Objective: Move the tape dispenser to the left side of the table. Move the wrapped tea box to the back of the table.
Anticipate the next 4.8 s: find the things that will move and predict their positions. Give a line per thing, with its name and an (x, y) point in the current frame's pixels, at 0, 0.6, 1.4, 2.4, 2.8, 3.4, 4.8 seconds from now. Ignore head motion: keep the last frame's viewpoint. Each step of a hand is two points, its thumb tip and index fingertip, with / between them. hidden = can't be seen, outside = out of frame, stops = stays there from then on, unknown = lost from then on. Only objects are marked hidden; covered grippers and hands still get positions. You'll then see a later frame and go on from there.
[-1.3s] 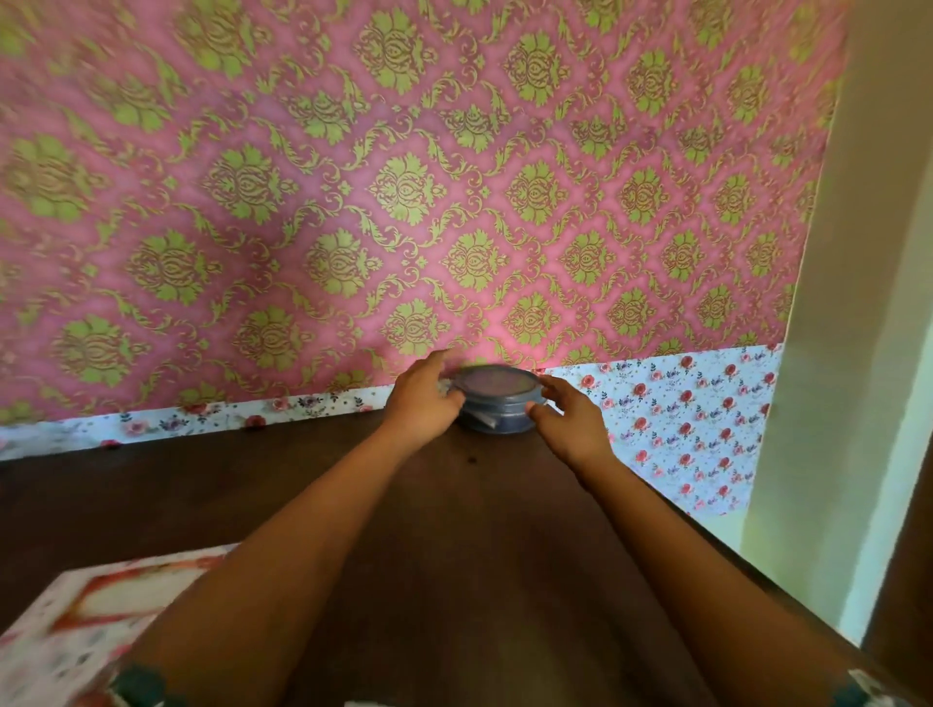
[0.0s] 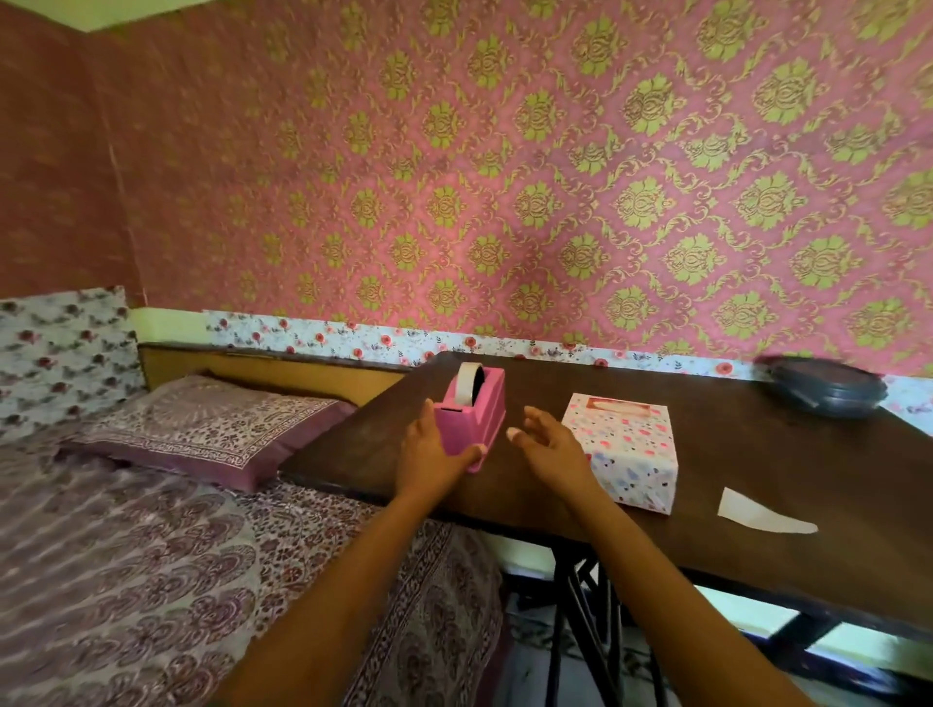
pink tape dispenser: (472, 411) (452, 398) (430, 366) stops
floral wrapped tea box: (624, 449) (624, 449) (624, 449) (624, 449) (624, 449) (610, 448) (608, 380)
left hand: (485, 446)/(425, 398) (455, 429)/(420, 395) (425, 386)/(413, 366) (413, 387)/(404, 364) (508, 402)/(499, 364) (588, 422)/(560, 411) (589, 368)/(577, 369)
right hand: (510, 428)/(524, 407) (456, 392)/(469, 385) (437, 354)/(449, 353) (448, 367)/(459, 356) (546, 385)/(552, 359) (652, 431)/(666, 433) (631, 373)/(633, 370)

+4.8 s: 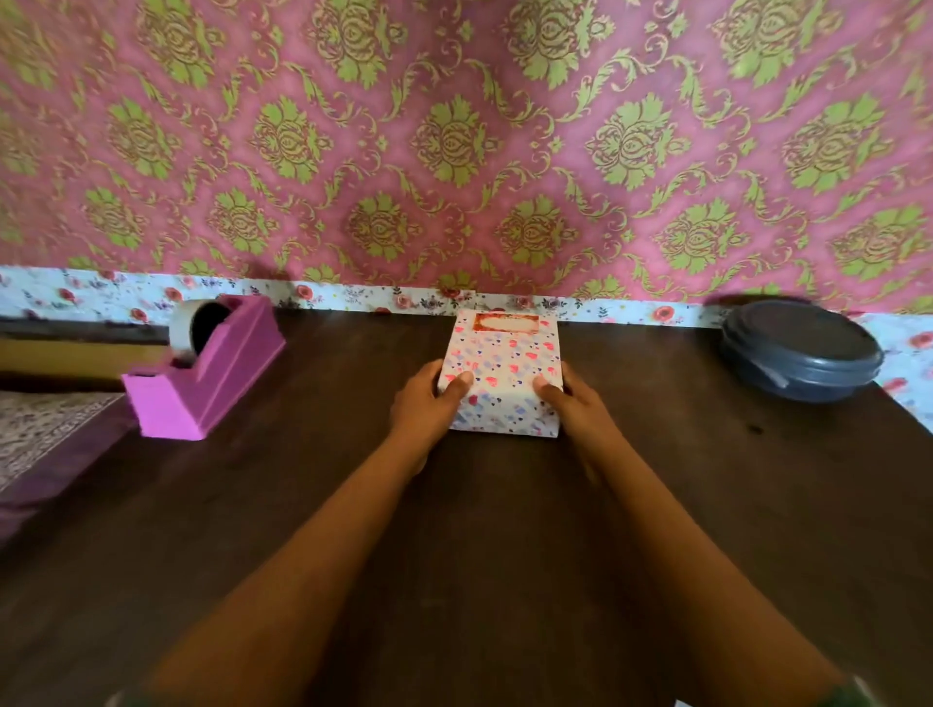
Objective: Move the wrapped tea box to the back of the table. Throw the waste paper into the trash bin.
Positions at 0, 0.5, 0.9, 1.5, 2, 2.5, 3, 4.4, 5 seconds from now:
floral wrapped tea box: (501, 370) (504, 364) (503, 357) (498, 350) (498, 350) (498, 350) (498, 350) (498, 350) hidden
white paper scrap: outside outside outside outside outside (699, 560) (903, 558) outside outside
left hand: (467, 370)/(453, 360) (478, 350)/(454, 340) (479, 337)/(455, 332) (569, 515)/(567, 483) (708, 697)/(710, 679) (666, 528)/(657, 518) (861, 536)/(830, 514) outside outside
right hand: (531, 378)/(537, 360) (526, 354)/(547, 343) (526, 341)/(549, 334) (675, 594)/(695, 532) outside (834, 648)/(877, 588) outside outside outside

